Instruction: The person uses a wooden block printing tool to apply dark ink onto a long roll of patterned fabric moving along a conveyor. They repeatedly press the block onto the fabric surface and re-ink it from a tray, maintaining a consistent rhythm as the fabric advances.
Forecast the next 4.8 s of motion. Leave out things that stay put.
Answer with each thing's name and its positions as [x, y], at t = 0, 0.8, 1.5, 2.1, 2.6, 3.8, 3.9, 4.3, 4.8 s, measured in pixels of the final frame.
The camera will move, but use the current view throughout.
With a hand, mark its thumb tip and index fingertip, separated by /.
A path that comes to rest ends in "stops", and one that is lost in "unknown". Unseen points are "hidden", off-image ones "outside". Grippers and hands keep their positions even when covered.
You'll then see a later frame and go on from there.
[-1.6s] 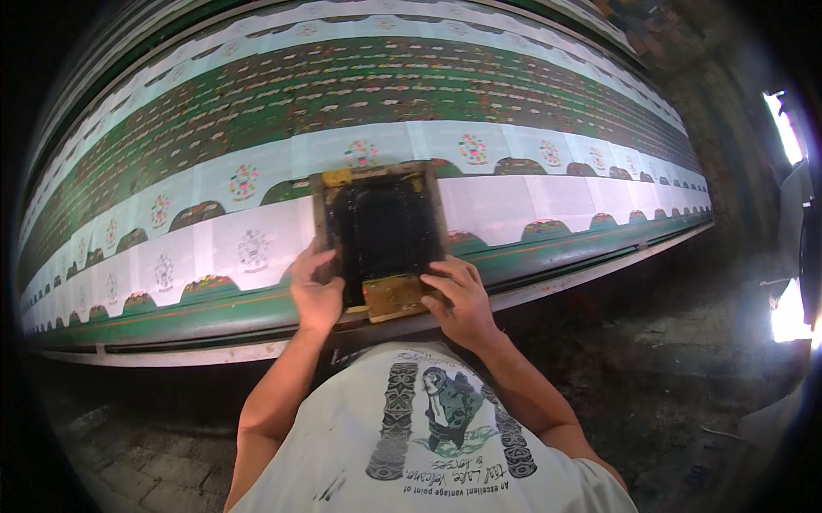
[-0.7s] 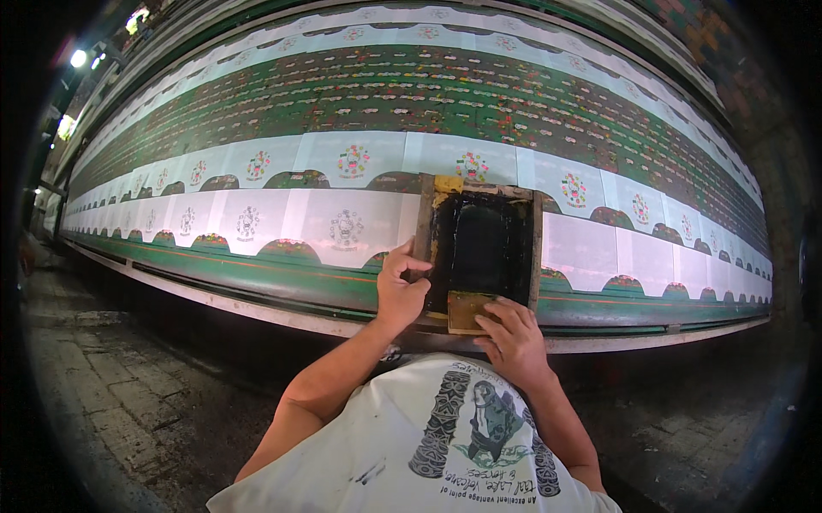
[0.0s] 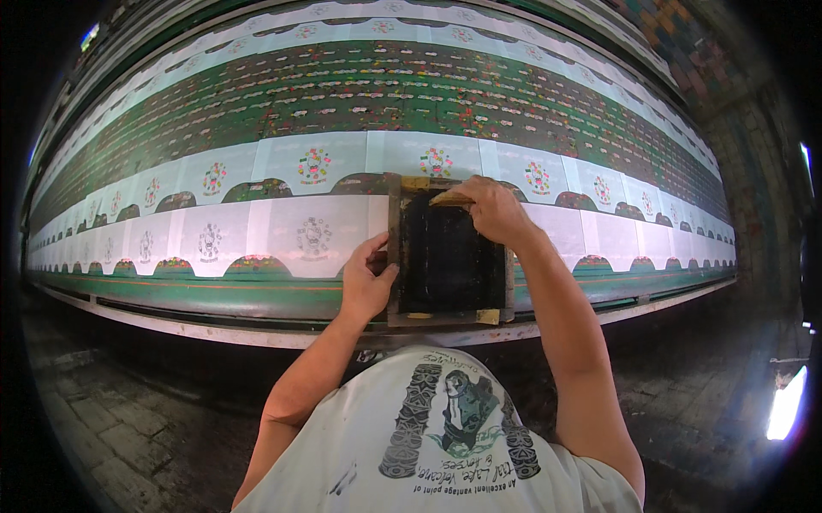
wooden screen printing frame: [451, 250] [448, 253] [526, 248] [557, 250] [553, 250] [551, 253] [549, 252] [578, 250] [615, 253]
small wooden squeegee: [457, 198] [450, 299] [528, 305] [562, 300] [571, 284] [559, 300] [562, 300] [577, 300] [617, 294]
left hand: [394, 267]/[387, 235] [397, 269]/[387, 238] [474, 280]/[481, 265] [509, 278]/[514, 264] [512, 276]/[514, 251] [507, 273]/[515, 247] [506, 274]/[514, 250] [531, 274]/[544, 260] [583, 274]/[591, 264]
right hand: [473, 206]/[448, 195] [464, 313]/[448, 294] [563, 311]/[565, 296] [572, 319]/[576, 305] [584, 283]/[572, 276] [566, 317]/[561, 300] [571, 314]/[573, 294] [605, 302]/[606, 290] [637, 298]/[638, 288]

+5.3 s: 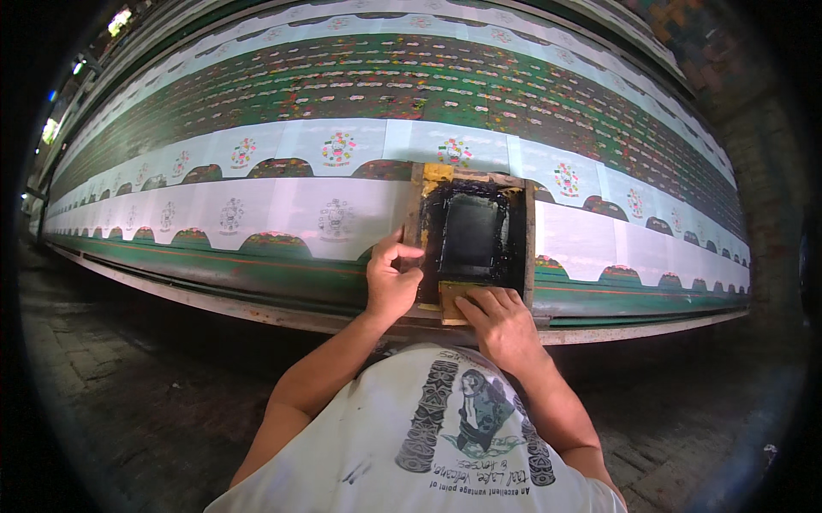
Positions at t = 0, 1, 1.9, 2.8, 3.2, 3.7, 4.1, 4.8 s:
wooden screen printing frame: [470, 244] [472, 242] [528, 247] [579, 256] [579, 256] [581, 259] [580, 259] [636, 265]
small wooden squeegee: [466, 303] [469, 264] [525, 310] [590, 305] [593, 227] [592, 262] [586, 305] [637, 311]
left hand: [415, 269]/[418, 257] [424, 272]/[425, 269] [472, 277]/[475, 274] [536, 281]/[540, 278] [535, 272]/[542, 262] [538, 276]/[546, 265] [538, 282]/[548, 263] [600, 287]/[611, 281]
right hand: [480, 323]/[466, 298] [489, 277]/[468, 259] [567, 311]/[571, 293] [604, 314]/[593, 300] [606, 234]/[589, 223] [605, 267]/[590, 254] [594, 322]/[586, 302] [659, 313]/[659, 302]

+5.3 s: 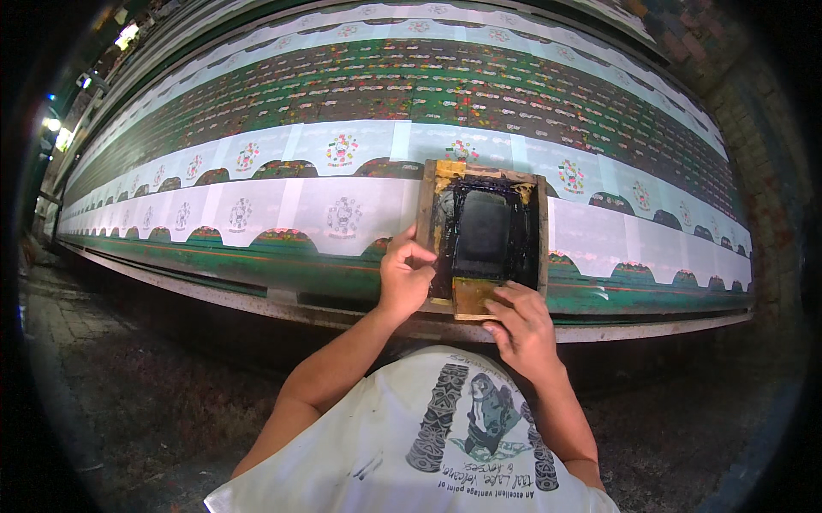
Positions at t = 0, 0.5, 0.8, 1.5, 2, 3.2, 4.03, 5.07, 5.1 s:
wooden screen printing frame: [482, 240] [482, 240] [479, 241] [479, 242] [504, 241] [590, 252] stops
small wooden squeegee: [479, 299] [488, 250] [490, 194] [475, 294] [500, 305] [609, 294] [606, 241] [592, 308] [593, 308]
left hand: [427, 269]/[429, 261] [425, 264]/[428, 232] [429, 260]/[428, 233] [427, 266]/[429, 234] [441, 272]/[446, 259] [543, 274]/[547, 257] [543, 273]/[548, 255] [543, 286]/[551, 259] [542, 287]/[552, 260]
right hand: [493, 323]/[492, 302] [511, 256]/[493, 249] [508, 202]/[484, 189] [491, 316]/[474, 289] [549, 309]/[554, 291] [623, 299]/[613, 287] [624, 244]/[613, 239] [599, 329]/[597, 308] [599, 330]/[598, 309]

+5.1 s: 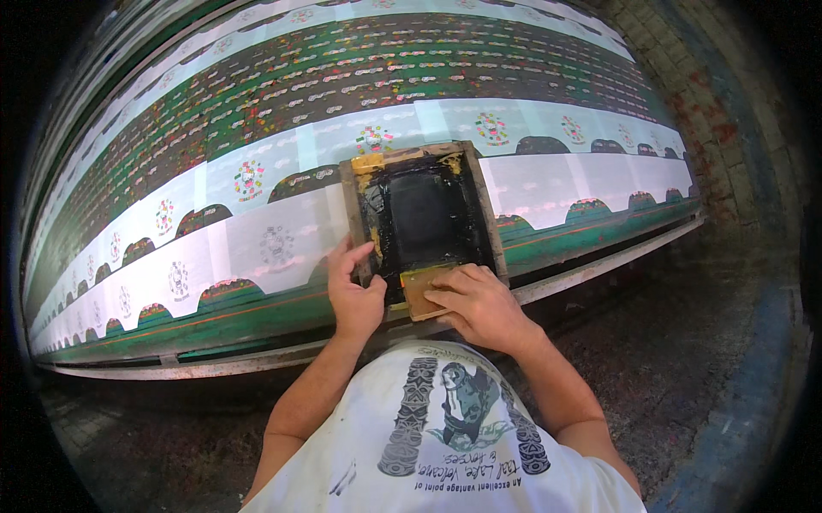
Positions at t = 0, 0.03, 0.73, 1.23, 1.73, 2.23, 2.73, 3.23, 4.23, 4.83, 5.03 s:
wooden screen printing frame: [421, 224] [421, 224] [514, 203] [542, 197] [538, 198] [536, 202] [534, 199] [552, 196] [616, 186] [609, 183] [609, 186]
small wooden squeegee: [429, 291] [429, 291] [525, 260] [555, 250] [560, 232] [535, 162] [552, 239] [562, 251] [627, 229] [630, 221] [629, 223]
left hand: [374, 275]/[369, 245] [373, 276]/[370, 245] [469, 249]/[472, 231] [499, 242]/[502, 225] [500, 237]/[500, 220] [494, 234]/[495, 220] [494, 233]/[489, 209] [506, 238]/[509, 220] [584, 219]/[587, 206] stops
right hand: [449, 311]/[433, 290] [448, 313]/[435, 291] [565, 257]/[566, 240] [570, 267]/[568, 253] [580, 232]/[564, 222] [552, 169]/[533, 156] [573, 249]/[555, 236] [594, 248]/[596, 231] [638, 242]/[639, 231] [639, 228]/[633, 219] [640, 226]/[633, 218]

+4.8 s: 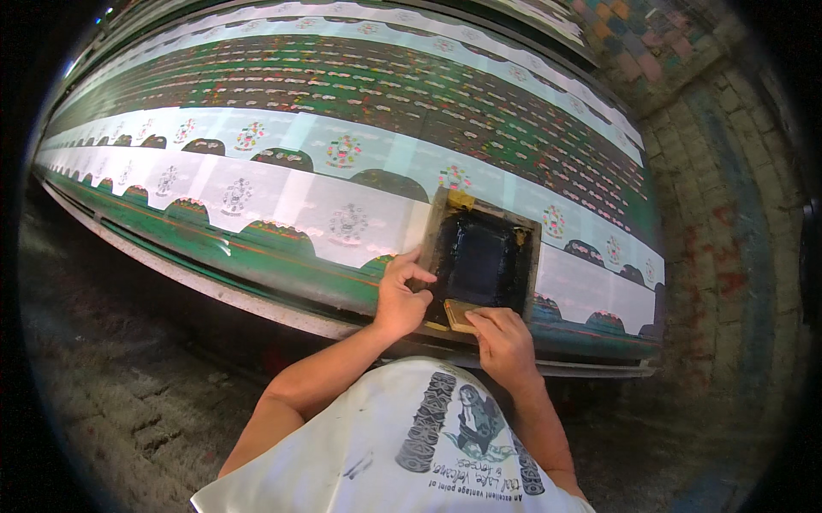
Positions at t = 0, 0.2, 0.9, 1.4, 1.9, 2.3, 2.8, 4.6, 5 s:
wooden screen printing frame: [478, 264] [478, 270] [472, 275] [474, 274] [485, 274] [553, 294] [575, 304] stops
small wooden squeegee: [469, 317] [469, 319] [483, 252] [464, 320] [468, 331] [542, 342] [567, 346] [578, 327] [576, 333]
left hand: [424, 293]/[430, 281] [424, 294]/[430, 282] [414, 295]/[422, 283] [418, 294]/[426, 275] [419, 295]/[425, 281] [503, 313]/[513, 302] [530, 319]/[537, 309] unknown
right hand: [483, 332]/[473, 315] [488, 332]/[476, 315] [492, 263]/[478, 244] [473, 338]/[463, 317] [519, 341]/[526, 327] [576, 351]/[580, 340] [603, 351]/[604, 345] [596, 334]/[593, 323] [593, 343]/[587, 330]

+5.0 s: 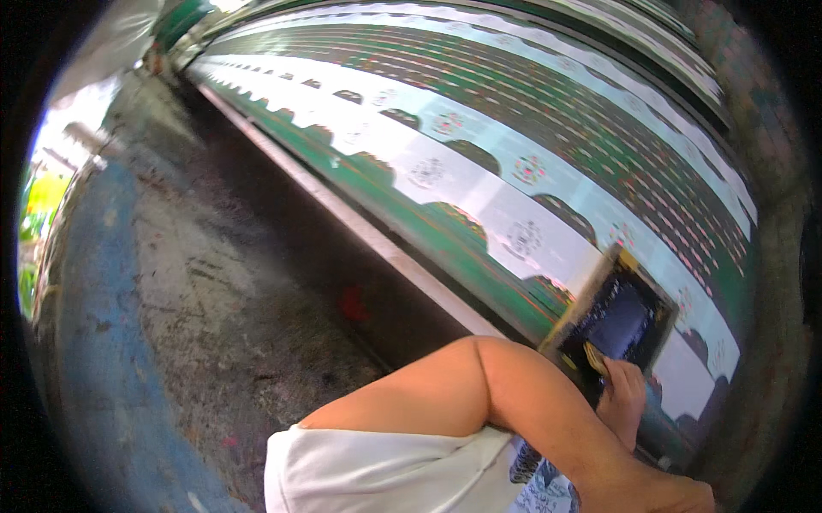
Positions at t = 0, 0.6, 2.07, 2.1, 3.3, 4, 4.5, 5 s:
wooden screen printing frame: [611, 327] [611, 327] [614, 328] [613, 328] [682, 393] stops
small wooden squeegee: [597, 360] [613, 342] [586, 370] [587, 371] [654, 431] [668, 421] [698, 359] [669, 409]
right hand: [612, 383]/[610, 361] [626, 355]/[622, 340] [595, 391]/[610, 376] [601, 390]/[616, 377] [648, 454]/[660, 443] [680, 428]/[678, 414] [704, 371]/[701, 355] [672, 424]/[673, 407]

